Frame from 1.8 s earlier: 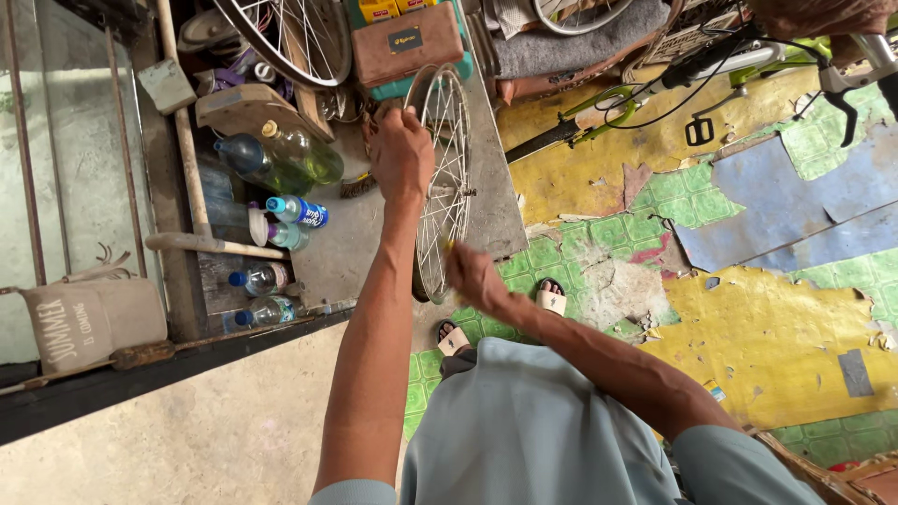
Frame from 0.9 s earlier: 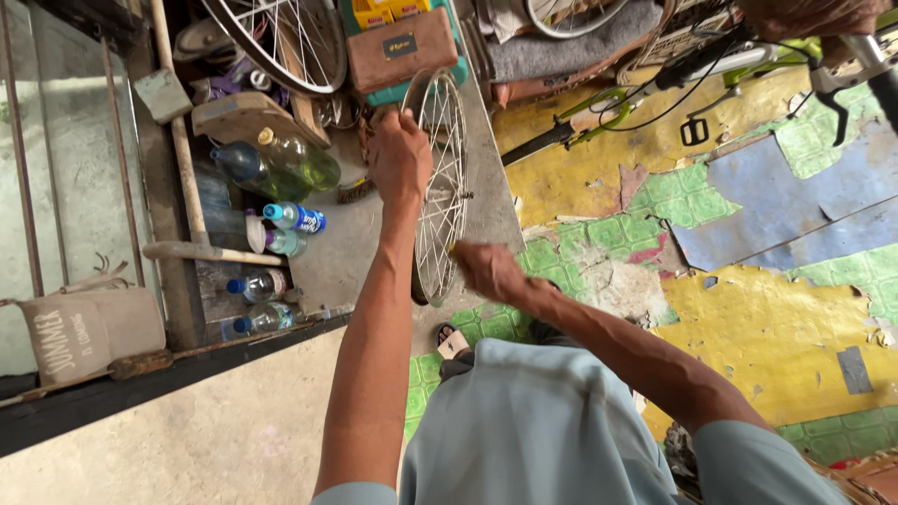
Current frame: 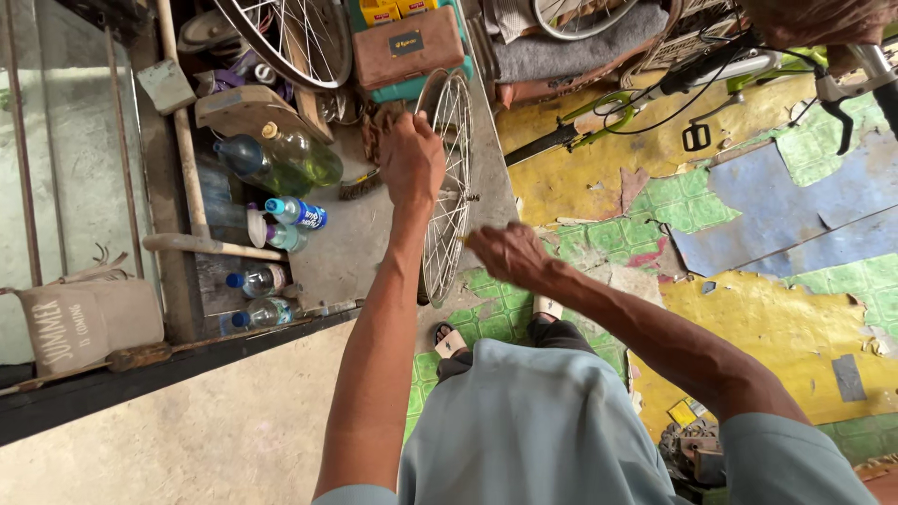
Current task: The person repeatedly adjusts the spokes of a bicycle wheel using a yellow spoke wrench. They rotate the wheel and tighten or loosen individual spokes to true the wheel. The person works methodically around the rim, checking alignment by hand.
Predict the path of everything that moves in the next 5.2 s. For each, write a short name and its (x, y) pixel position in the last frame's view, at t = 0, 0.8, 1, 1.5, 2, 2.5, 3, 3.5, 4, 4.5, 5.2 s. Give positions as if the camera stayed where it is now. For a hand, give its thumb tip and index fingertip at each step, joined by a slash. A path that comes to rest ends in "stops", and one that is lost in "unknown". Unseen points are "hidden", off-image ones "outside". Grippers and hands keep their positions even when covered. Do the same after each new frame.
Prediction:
small tireless spoked bicycle wheel: (448, 194) (471, 195) (459, 199) (447, 197) (447, 196) (440, 194) (427, 195) (401, 208) (397, 209) (399, 209) (414, 202)
yellow-handled blade tool: (470, 241) (476, 237) (477, 236) (472, 230) (477, 220) (477, 244) (470, 243) (469, 234) (459, 233) (445, 230) (460, 270)
left hand: (422, 114)/(419, 132) (468, 135)/(465, 154) (448, 131)/(449, 147) (423, 125)/(423, 143) (421, 126)/(419, 138) (412, 115)/(410, 129) (373, 110)/(385, 141) (317, 158)/(338, 165) (315, 162)/(333, 163) (313, 159)/(329, 157) (346, 132)/(365, 146)
right hand: (474, 237)/(467, 235) (482, 287)/(486, 290) (477, 239)/(486, 242) (471, 227)/(482, 232) (472, 222)/(474, 227) (466, 226)/(463, 242) (459, 224)/(459, 246) (459, 220)/(459, 238) (449, 222)/(459, 231) (438, 230)/(448, 245) (437, 267)/(444, 277)

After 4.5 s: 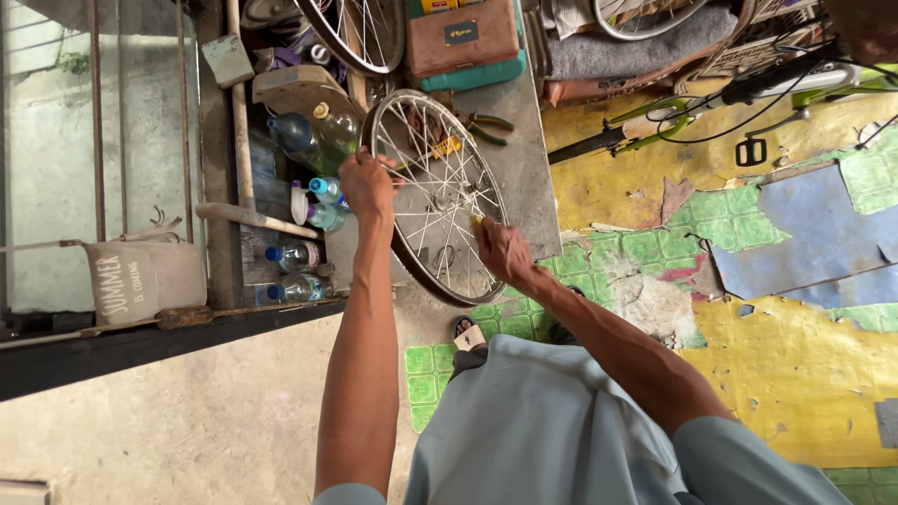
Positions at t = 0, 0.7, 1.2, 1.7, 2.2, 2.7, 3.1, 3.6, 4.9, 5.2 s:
small tireless spoked bicycle wheel: (438, 199) (453, 193) (471, 203) (478, 197) (474, 194) (478, 195) (482, 196) (479, 192) (493, 199) (492, 199)
yellow-handled blade tool: (480, 224) (491, 266) (494, 259) (501, 232) (477, 221) (503, 231) (514, 232) (515, 161) (527, 164) (518, 198)
left hand: (359, 142)/(374, 142) (394, 118)/(410, 133) (466, 159)/(424, 138) (472, 134)/(434, 118) (471, 130)/(440, 121) (484, 127)/(443, 110) (487, 125)/(453, 118) (476, 111)/(474, 119) (502, 115)/(495, 118) (502, 123)/(496, 117)
right hand: (473, 224)/(481, 240) (468, 261)/(474, 271) (471, 246)/(475, 260) (492, 213)/(490, 222) (477, 211)/(475, 209) (502, 213)/(503, 211) (503, 207)/(509, 211) (513, 163)/(501, 162) (541, 173)/(524, 166) (512, 198)/(513, 191)

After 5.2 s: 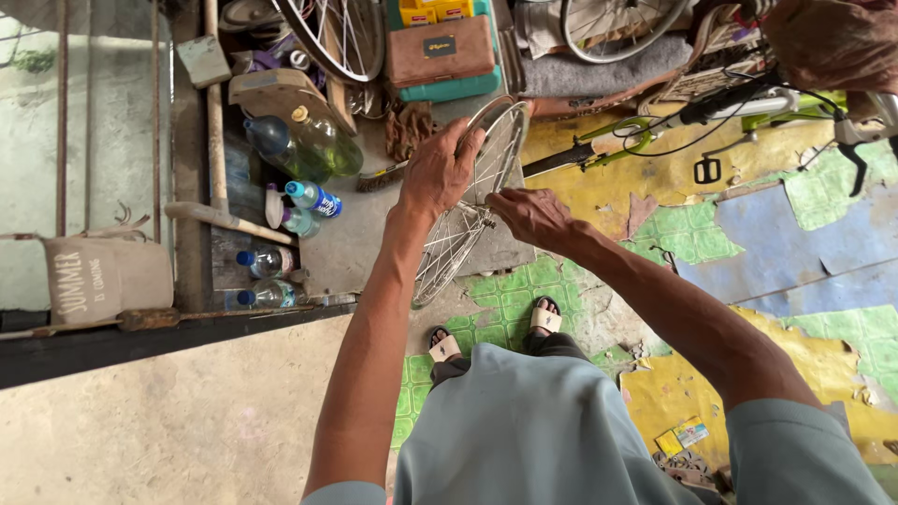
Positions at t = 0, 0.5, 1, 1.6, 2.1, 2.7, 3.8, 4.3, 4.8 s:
yellow-handled blade tool: (494, 205) (484, 203) (465, 224) (486, 201) (499, 204) (481, 188) (509, 195) (507, 201) (507, 211)
left hand: (479, 131)/(473, 126) (460, 147)/(453, 136) (460, 136)/(453, 128) (480, 134)/(476, 129) (490, 134)/(482, 126) (501, 130)/(490, 119) (479, 104)/(455, 97) (489, 113)/(466, 100) (488, 120)/(472, 92)
right hand: (488, 205)/(489, 198) (486, 201)/(484, 204) (466, 226)/(465, 228) (497, 208)/(489, 203) (503, 204)/(499, 202) (497, 202)/(483, 191) (507, 193)/(505, 192) (508, 199)/(507, 205) (500, 210)/(508, 209)

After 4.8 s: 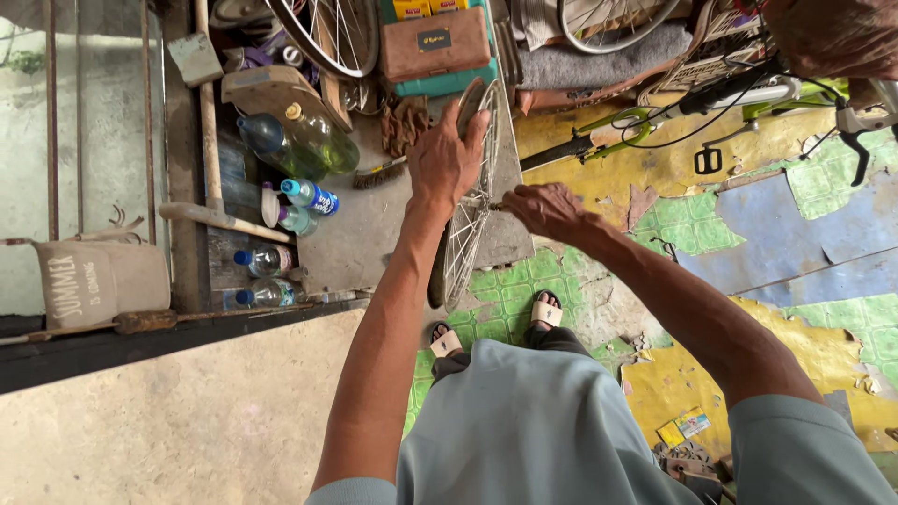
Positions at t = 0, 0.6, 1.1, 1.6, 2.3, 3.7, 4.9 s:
yellow-handled blade tool: (505, 206) (501, 211) (495, 205) (494, 237) (492, 259) (493, 264) (513, 192)
left hand: (484, 114)/(467, 85) (490, 141)/(478, 120) (484, 155)/(470, 130) (476, 150)/(462, 127) (496, 145)/(472, 126) (486, 144)/(457, 129) (503, 125)/(485, 111)
right hand: (498, 205)/(506, 203) (496, 218)/(493, 212) (486, 216)/(491, 209) (489, 238)/(498, 254) (484, 233)/(479, 251) (482, 234)/(479, 253) (517, 201)/(510, 193)

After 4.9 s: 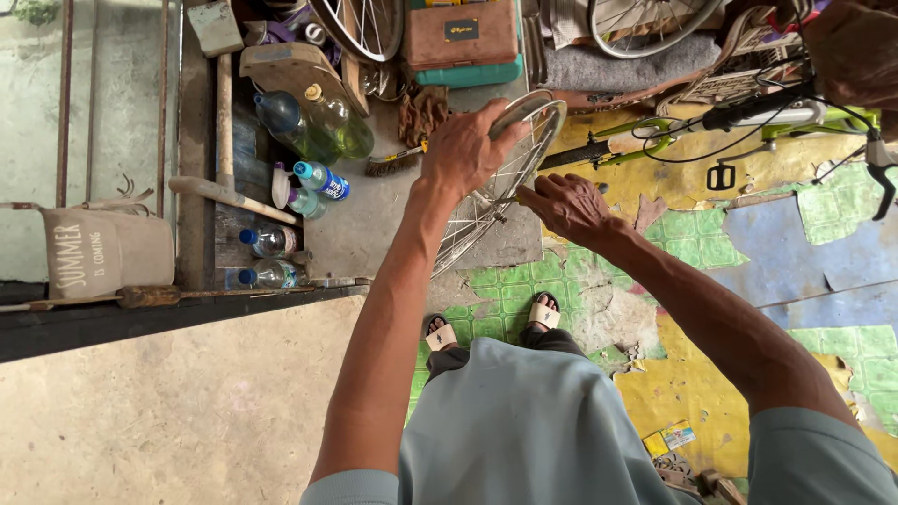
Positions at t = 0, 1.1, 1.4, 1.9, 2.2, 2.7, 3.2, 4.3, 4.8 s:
yellow-handled blade tool: (528, 194) (534, 183) (537, 179) (515, 232) (515, 223) (515, 224) (510, 211) (517, 204) (517, 199)
left hand: (527, 126)/(509, 110) (534, 127)/(517, 107) (523, 120)/(509, 108) (511, 113)/(485, 98) (517, 107)/(492, 93) (519, 109)/(498, 97) (506, 114)/(484, 105) (498, 125)/(478, 116) (495, 124)/(475, 111)
right hand: (531, 203)/(524, 195) (534, 195)/(526, 187) (542, 181)/(531, 181) (509, 219)/(509, 231) (511, 217)/(510, 230) (513, 222)/(513, 235) (509, 208)/(509, 221) (517, 206)/(520, 209) (520, 205)/(521, 205)

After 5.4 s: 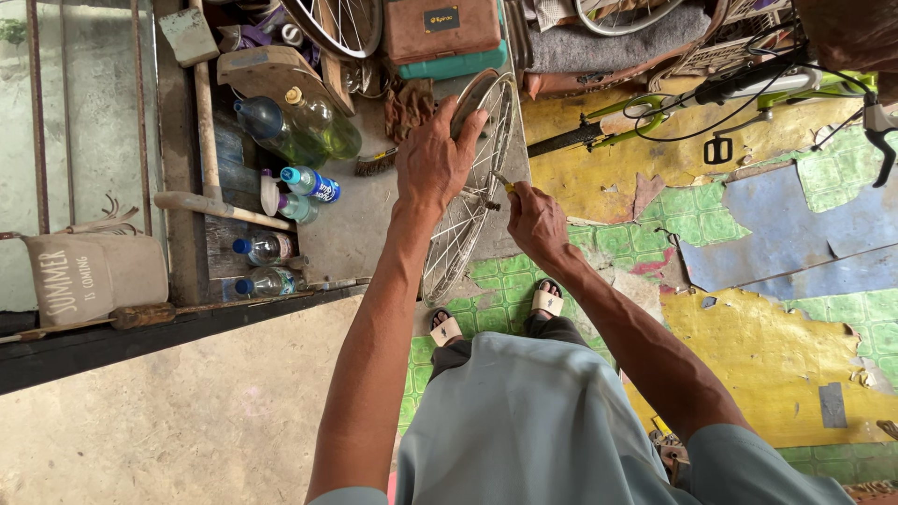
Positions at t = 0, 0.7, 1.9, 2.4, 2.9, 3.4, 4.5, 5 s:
small tireless spoked bicycle wheel: (469, 188) (442, 189) (471, 194) (476, 189) (464, 190) stops
yellow-handled blade tool: (511, 189) (504, 209) (512, 185) (519, 168) (516, 189) (511, 189) (510, 194) (528, 142)
left hand: (481, 115)/(463, 106) (424, 123)/(411, 108) (483, 137)/(471, 123) (498, 138)/(481, 124) (469, 126)/(445, 113) (471, 129)/(445, 113) stops
right hand: (512, 194)/(517, 198) (501, 215)/(501, 204) (526, 200)/(516, 191) (522, 198)/(517, 188) (517, 194)/(519, 189) (509, 194)/(509, 188) (509, 196)/(508, 194) (526, 148)/(527, 147)

